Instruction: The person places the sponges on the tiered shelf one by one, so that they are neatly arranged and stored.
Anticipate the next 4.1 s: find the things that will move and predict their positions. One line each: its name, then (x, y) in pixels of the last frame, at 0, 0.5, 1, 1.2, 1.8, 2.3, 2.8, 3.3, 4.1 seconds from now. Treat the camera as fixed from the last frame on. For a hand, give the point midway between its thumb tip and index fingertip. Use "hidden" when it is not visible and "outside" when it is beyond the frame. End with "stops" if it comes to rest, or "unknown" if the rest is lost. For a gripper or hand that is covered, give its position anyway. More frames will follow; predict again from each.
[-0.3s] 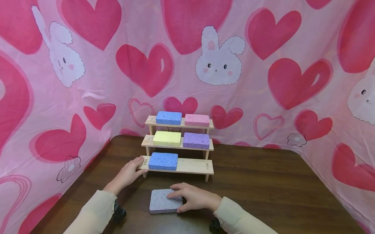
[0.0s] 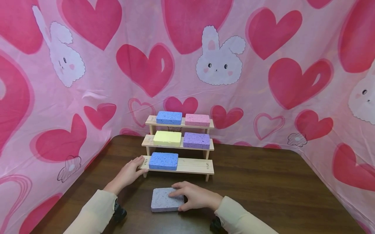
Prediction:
gray sponge: (168, 199) (171, 195) (175, 191) (177, 189) (184, 182) (189, 174) (192, 170) (194, 167) (195, 166)
right hand: (172, 206) (176, 201) (181, 197) (182, 196) (189, 188) (193, 180) (197, 176) (199, 173) (199, 171)

